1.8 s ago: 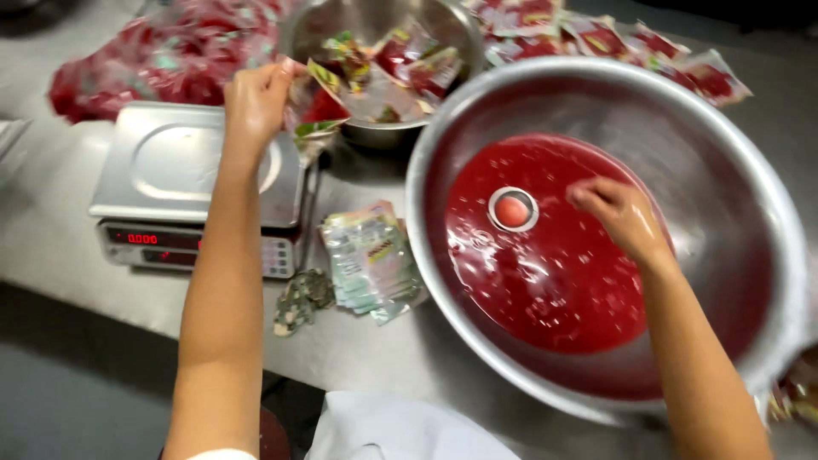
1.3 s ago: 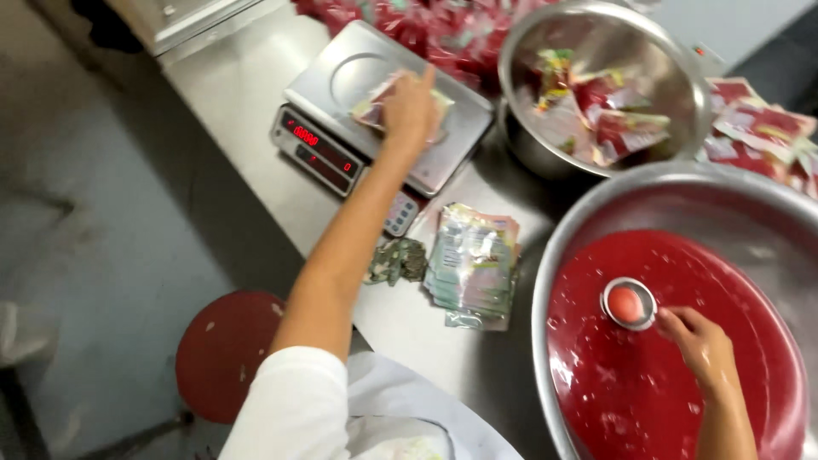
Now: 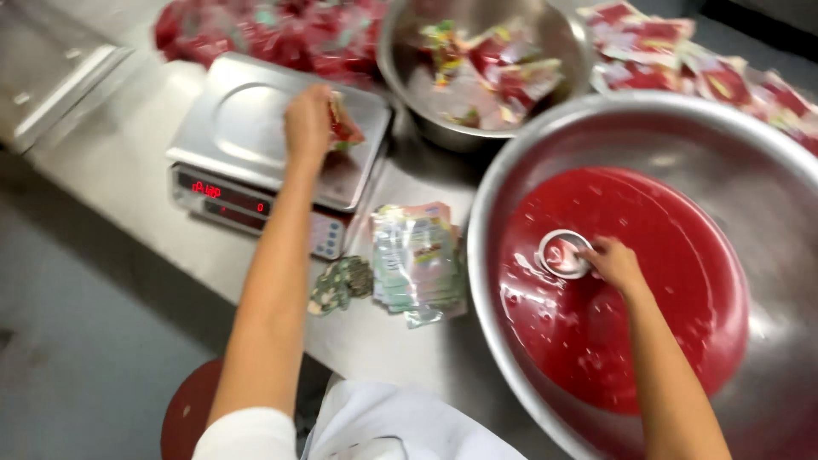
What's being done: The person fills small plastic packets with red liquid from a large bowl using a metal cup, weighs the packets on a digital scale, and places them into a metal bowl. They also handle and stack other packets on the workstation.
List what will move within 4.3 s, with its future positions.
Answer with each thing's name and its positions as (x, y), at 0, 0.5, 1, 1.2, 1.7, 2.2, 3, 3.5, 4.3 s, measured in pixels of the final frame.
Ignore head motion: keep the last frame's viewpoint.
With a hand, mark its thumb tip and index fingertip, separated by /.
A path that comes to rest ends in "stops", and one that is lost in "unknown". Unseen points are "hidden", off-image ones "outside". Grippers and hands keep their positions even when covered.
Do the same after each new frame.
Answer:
printed plastic packet: (340, 125) (582, 196) (585, 214) (586, 208) (586, 207) (574, 209) (356, 79) (244, 114) (248, 121)
small metal cup: (564, 253) (573, 248) (573, 248) (573, 248) (573, 248) (573, 248) (573, 248) (573, 257) (592, 230)
left hand: (329, 106)/(329, 110) (595, 148)/(595, 153) (593, 175)/(599, 170) (594, 169)/(600, 164) (594, 169)/(598, 164) (579, 171)/(578, 169) (347, 31)/(333, 61) (311, 107)/(291, 67) (287, 104)/(283, 86)
right hand: (582, 248)/(587, 254) (660, 290)/(668, 283) (645, 228)/(654, 219) (615, 213)/(617, 202) (648, 206)/(640, 196) (667, 182)/(654, 176) (622, 244)/(613, 240) (579, 248)/(592, 236) (610, 227)/(619, 218)

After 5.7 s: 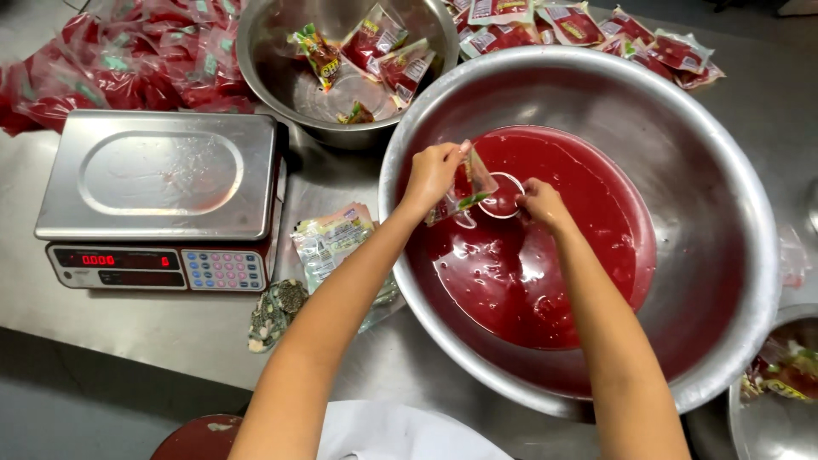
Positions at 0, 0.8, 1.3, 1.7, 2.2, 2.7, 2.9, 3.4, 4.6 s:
printed plastic packet: (465, 187) (476, 204) (490, 202) (489, 214) (514, 216) (337, 157) (229, 130) (195, 148) (176, 152)
small metal cup: (500, 195) (522, 155) (532, 166) (547, 242) stops
left hand: (465, 149)/(468, 157) (477, 164)/(479, 181) (483, 176)/(492, 182) (500, 167)/(489, 199) (489, 173)/(508, 163) (332, 98)/(355, 99) (215, 85)/(228, 90) (187, 122)/(200, 129) (97, 123)/(117, 116)
right hand: (517, 201)/(517, 196) (549, 149)/(550, 140) (561, 173)/(565, 158) (550, 234)/(541, 193) (557, 210)/(554, 202) (390, 172)/(378, 156) (266, 130)/(254, 110) (210, 149)/(198, 129) (203, 142)/(206, 146)

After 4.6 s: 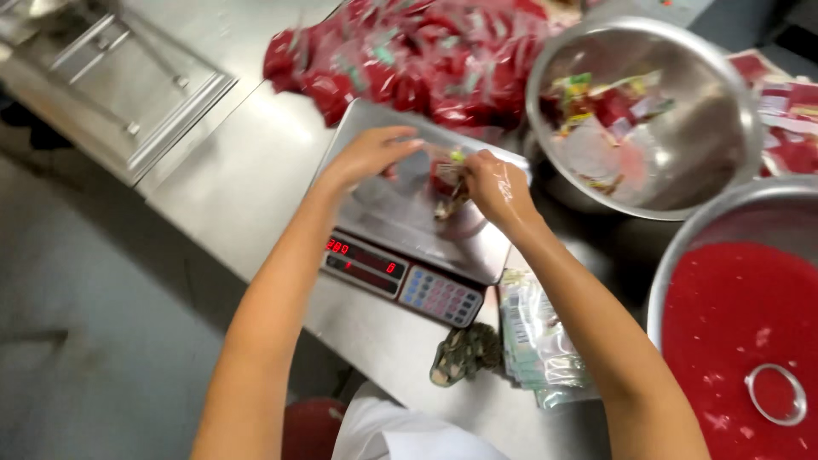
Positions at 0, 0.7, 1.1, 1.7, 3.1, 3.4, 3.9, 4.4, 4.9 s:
printed plastic packet: (449, 179) (654, 168) stops
printed plastic packet: hidden (545, 330) (545, 330) (539, 324) (669, 281) (710, 281) (742, 307) (753, 309) (765, 303)
small metal cup: (776, 394) (776, 394) (776, 394) (776, 394) (776, 394) (776, 394) (776, 394) (801, 404) outside
left hand: (419, 144)/(415, 131) (285, 145)/(296, 160) (510, 252)/(514, 232) (536, 344)/(538, 343) (690, 297)/(699, 279) (745, 308)/(765, 305) outside/(814, 326) (783, 319)/(797, 310) (787, 309)/(794, 295)
right hand: (476, 177)/(471, 179) (692, 168)/(689, 166) unknown

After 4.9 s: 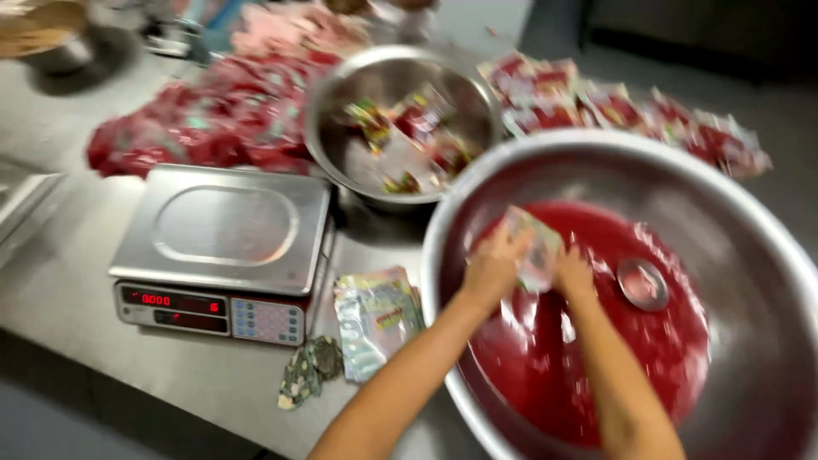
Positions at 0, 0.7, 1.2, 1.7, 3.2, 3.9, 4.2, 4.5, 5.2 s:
printed plastic packet: (534, 248) (518, 253) (517, 251) (517, 271) (521, 277) (528, 285) (527, 280) (515, 282) (515, 269)
left hand: (529, 247)/(531, 234) (517, 250)/(516, 244) (510, 238)/(507, 237) (510, 246)/(515, 240) (520, 247)/(526, 239) (523, 254)/(526, 257) (517, 249)/(519, 251) (514, 245)/(516, 249) (524, 225)/(527, 227)
right hand: (551, 263)/(559, 245) (526, 328)/(518, 307) (571, 302)/(565, 282) (550, 251)/(546, 223) (543, 268)/(547, 264) (535, 262)/(529, 246) (543, 260)/(540, 250) (520, 275)/(517, 266) (517, 285)/(507, 281)

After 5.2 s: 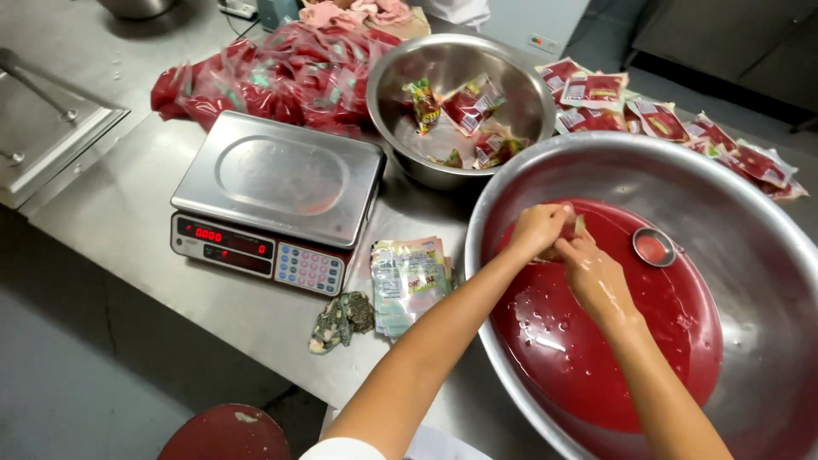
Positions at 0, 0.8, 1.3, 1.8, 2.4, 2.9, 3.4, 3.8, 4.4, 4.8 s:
small metal cup: (653, 247) (653, 247) (653, 247) (653, 247) (653, 247) (653, 247) (653, 247) (681, 247) (695, 257) (695, 257)
left hand: (568, 206)/(568, 210) (551, 207)/(557, 204) (548, 205)/(552, 199) (551, 207)/(554, 202) (550, 205)/(554, 202) (547, 207)/(552, 204) (554, 214)/(557, 215) (544, 208)/(549, 204) (544, 207)/(547, 205) (550, 208)/(556, 203)
right hand: (561, 254)/(552, 250) (531, 319)/(534, 287) (527, 254)/(530, 255) (551, 283)/(545, 281) (538, 325)/(522, 315) (573, 298)/(559, 283) (545, 248)/(540, 238) (689, 276)/(690, 274) (575, 271)/(616, 276) (524, 272)/(510, 264)

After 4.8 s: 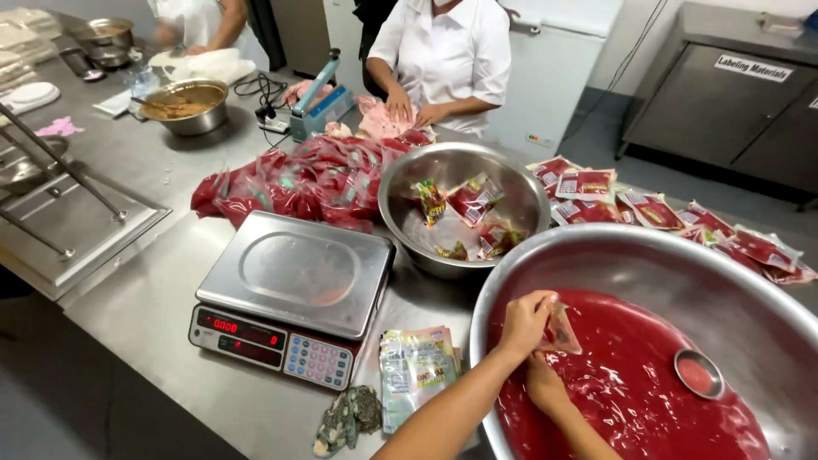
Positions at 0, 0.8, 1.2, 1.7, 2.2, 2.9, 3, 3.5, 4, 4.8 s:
printed plastic packet: (559, 330) (562, 329) (560, 324) (562, 328) (567, 353) (325, 258) (326, 262) (319, 257) stops
left hand: (549, 299)/(555, 294) (556, 299)/(562, 295) (555, 296)/(561, 292) (560, 298)/(563, 294) (580, 313)/(583, 315) (346, 259)/(338, 243) (343, 242)/(341, 240) (393, 338)/(394, 322) (379, 356)/(385, 345) (299, 342)/(311, 334)
right hand: (533, 363)/(519, 354) (585, 377)/(571, 363) (610, 367)/(587, 351) (603, 361)/(595, 356) (583, 349)/(577, 328) (544, 380)/(544, 364) (540, 377)/(539, 350) (542, 378)/(536, 373) (527, 386)/(523, 385) (536, 332)/(548, 307)

